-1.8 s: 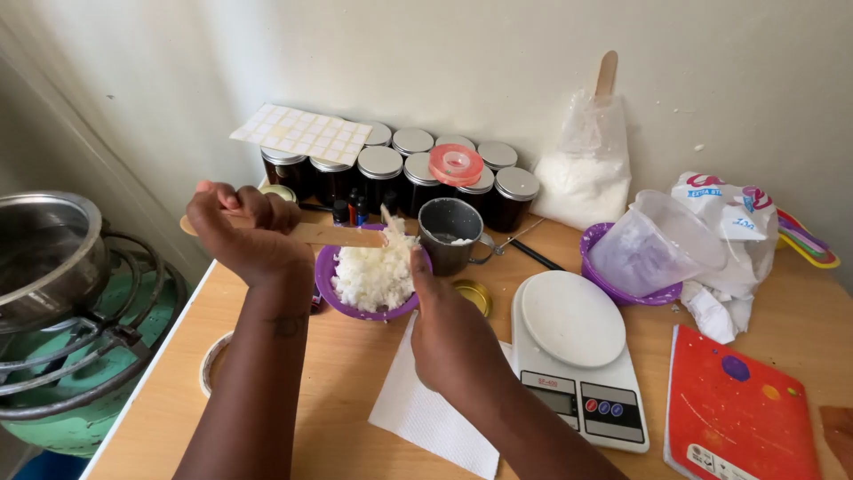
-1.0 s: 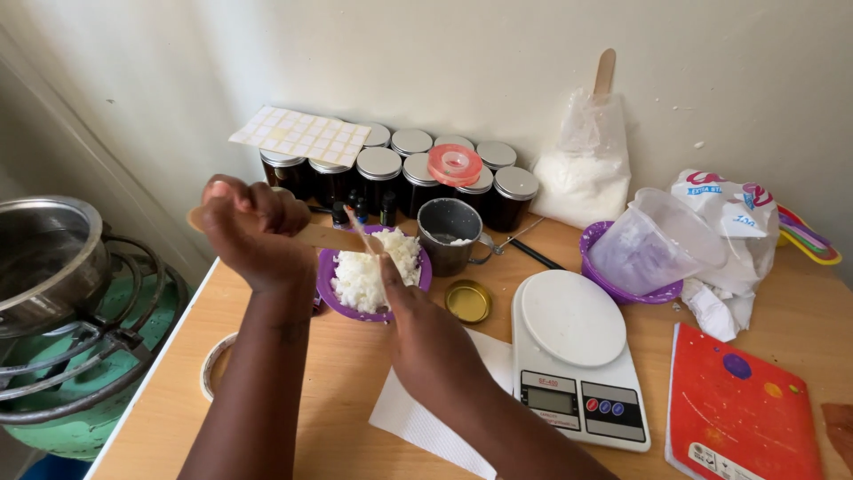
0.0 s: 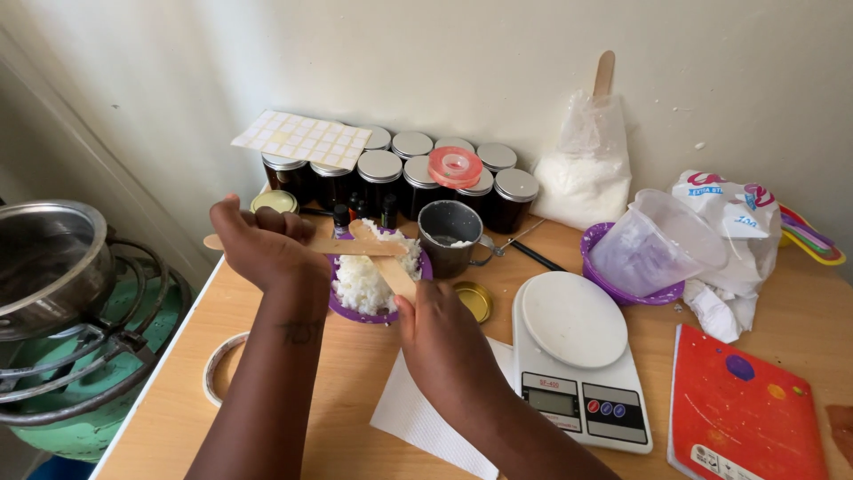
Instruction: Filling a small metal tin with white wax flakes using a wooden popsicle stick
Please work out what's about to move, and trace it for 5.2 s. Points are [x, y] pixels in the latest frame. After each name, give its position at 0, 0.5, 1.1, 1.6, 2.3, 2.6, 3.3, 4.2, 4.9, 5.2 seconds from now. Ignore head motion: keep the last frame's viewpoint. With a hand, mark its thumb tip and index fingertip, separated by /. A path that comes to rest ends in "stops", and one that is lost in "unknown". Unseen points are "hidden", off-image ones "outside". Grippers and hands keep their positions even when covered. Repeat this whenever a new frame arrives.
wooden popsicle stick: [307, 245] [300, 248] [293, 249] [298, 235] [293, 230] [360, 197] [474, 300] [501, 343] [510, 335] [549, 344]
wooden popsicle stick: [397, 277] [400, 289] [464, 240] [458, 231] stops
left hand: [239, 202]/[247, 232] [232, 206]/[245, 244] [227, 204]/[237, 238] [263, 178]/[265, 212] [275, 169]/[274, 201] [365, 174]/[359, 185] [460, 419]/[420, 357] [461, 400]/[446, 354] [474, 395]/[453, 365] [481, 411]/[469, 375]
right hand: [398, 302]/[414, 309] [394, 309]/[415, 311] [473, 267]/[484, 273] [412, 231]/[396, 222] [383, 256]/[365, 218] [367, 256]/[362, 226] [459, 303]/[462, 304] [566, 348]/[486, 340] [602, 296]/[550, 341] [671, 294]/[599, 351]

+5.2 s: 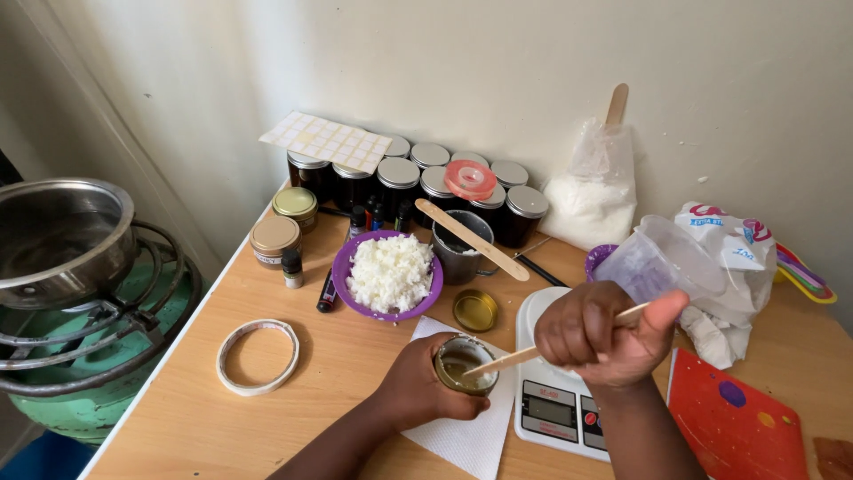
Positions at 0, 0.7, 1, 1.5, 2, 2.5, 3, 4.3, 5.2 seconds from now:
wooden popsicle stick: [560, 343] [554, 337] [586, 324] [573, 332] [537, 333] [525, 344] [515, 363] [569, 325] [554, 329]
left hand: [486, 409]/[474, 375] [481, 401]/[470, 362] [482, 399]/[470, 358] [488, 419]/[472, 338] [458, 422]/[466, 329] [484, 427]/[460, 364] [483, 407]/[471, 349] [495, 417]/[474, 327] [488, 413]/[476, 334]
right hand: [677, 301]/[605, 354] [597, 285]/[600, 326] [657, 246]/[633, 307] [623, 273]/[589, 312] [563, 288]/[536, 329] [528, 315]/[518, 355] [504, 337]/[508, 377] [615, 278]/[602, 324] [566, 284]/[562, 330]

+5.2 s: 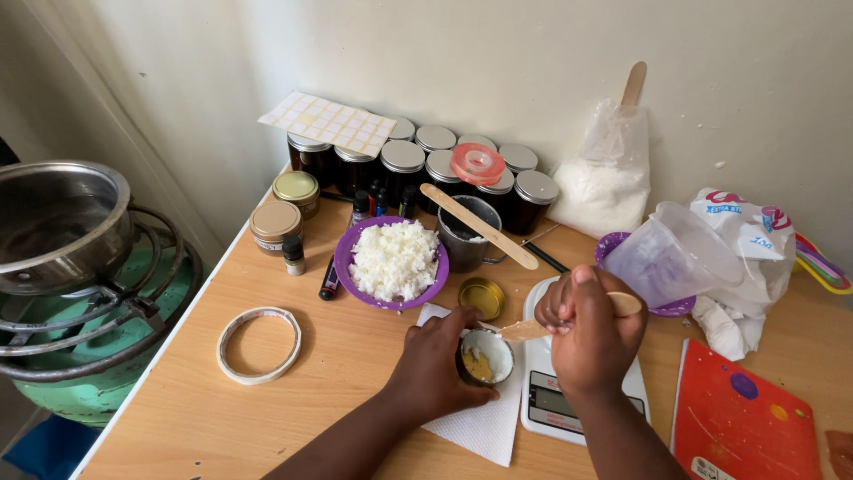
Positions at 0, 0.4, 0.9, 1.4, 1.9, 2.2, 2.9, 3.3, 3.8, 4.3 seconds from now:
wooden popsicle stick: [566, 319] [549, 326] [527, 328] [527, 320] [535, 317] [536, 316] [529, 312] [528, 306] [528, 301] [529, 314]
left hand: [494, 401]/[482, 321] [502, 400]/[479, 336] [497, 399]/[485, 338] [497, 403]/[486, 335] [493, 406]/[486, 335] [493, 404]/[486, 335] [495, 403]/[486, 337] [494, 403]/[487, 332] [487, 408]/[484, 331] [486, 409]/[486, 341]
right hand: [580, 271]/[575, 319] [562, 284]/[553, 333] [589, 346]/[528, 349] [598, 323]/[544, 336] [606, 317]/[551, 331] [607, 311]/[551, 327] [588, 298]/[541, 321] [584, 278]/[542, 307] [576, 262]/[536, 303] [583, 282]/[538, 319]

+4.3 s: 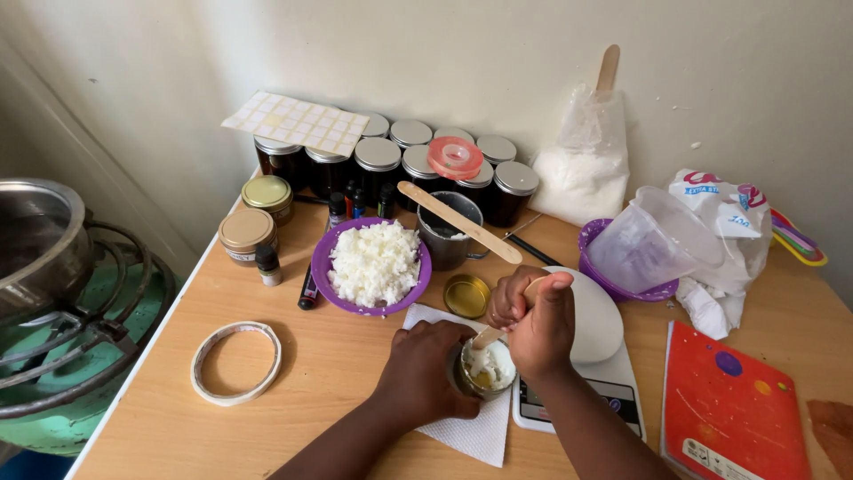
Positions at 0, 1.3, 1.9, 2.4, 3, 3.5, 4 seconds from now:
wooden popsicle stick: [512, 313] [528, 318] [531, 340] [523, 333] [504, 323] [531, 313] [521, 330]
right hand: [564, 279]/[521, 317] [561, 280]/[537, 331] [609, 352]/[527, 362] [598, 344]/[532, 351] [572, 319]/[512, 339] [617, 286]/[542, 323] [588, 339]/[525, 347]

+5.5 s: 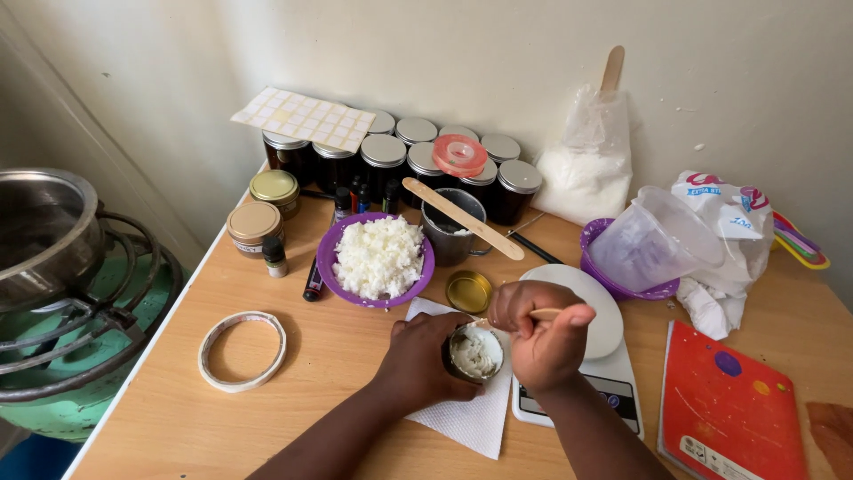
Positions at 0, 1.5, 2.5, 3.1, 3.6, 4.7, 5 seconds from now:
wooden popsicle stick: [522, 317] [532, 298] [508, 352] [523, 304] [523, 327] [503, 337] [522, 307]
right hand: [588, 311]/[529, 336] [620, 260]/[554, 296] [552, 377]/[510, 355] [592, 268]/[537, 308] [585, 334]/[527, 346] [548, 337]/[503, 345] [587, 271]/[538, 314]

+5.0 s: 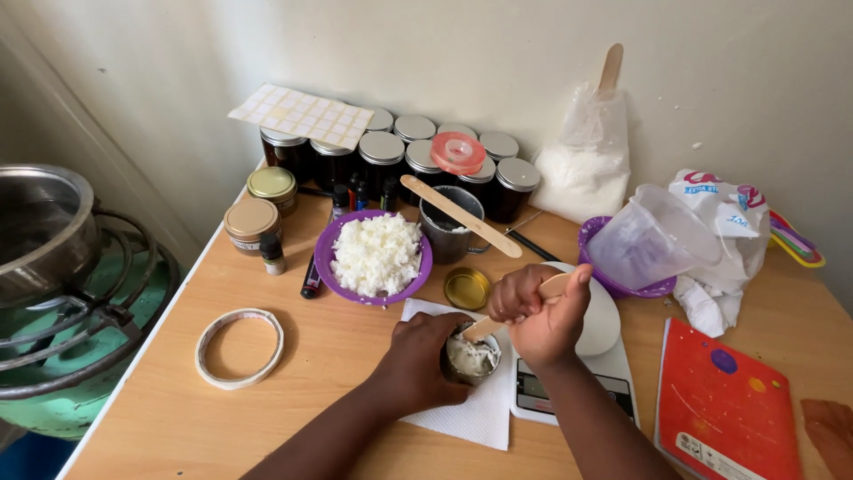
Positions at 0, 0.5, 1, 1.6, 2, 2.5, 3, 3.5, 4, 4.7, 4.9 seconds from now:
wooden popsicle stick: [520, 305] [531, 317] [541, 310] [544, 323] [560, 312] [559, 327] [544, 351] [551, 334] [525, 305] [524, 323] [520, 343]
small open round tin: [471, 355] [471, 356] [469, 347] [481, 376] [483, 381] [490, 399] [505, 455] [481, 386] [469, 368] [458, 357] [460, 357]
left hand: [466, 395]/[469, 319] [478, 405]/[471, 322] [485, 389]/[465, 318] [500, 417]/[478, 348] [506, 428]/[490, 364] [517, 448]/[502, 377] [520, 379]/[511, 391] [502, 441]/[490, 360] [454, 421]/[469, 332] [459, 409]/[462, 325] [462, 401]/[461, 346]
right hand: [584, 269]/[535, 312] [613, 300]/[547, 333] [590, 262]/[552, 291] [595, 283]/[558, 308] [617, 260]/[577, 292] [615, 269]/[572, 300] [607, 275]/[562, 323] [619, 328]/[561, 364] [566, 259]/[517, 299] [540, 299]/[518, 330] [512, 312]/[499, 352]

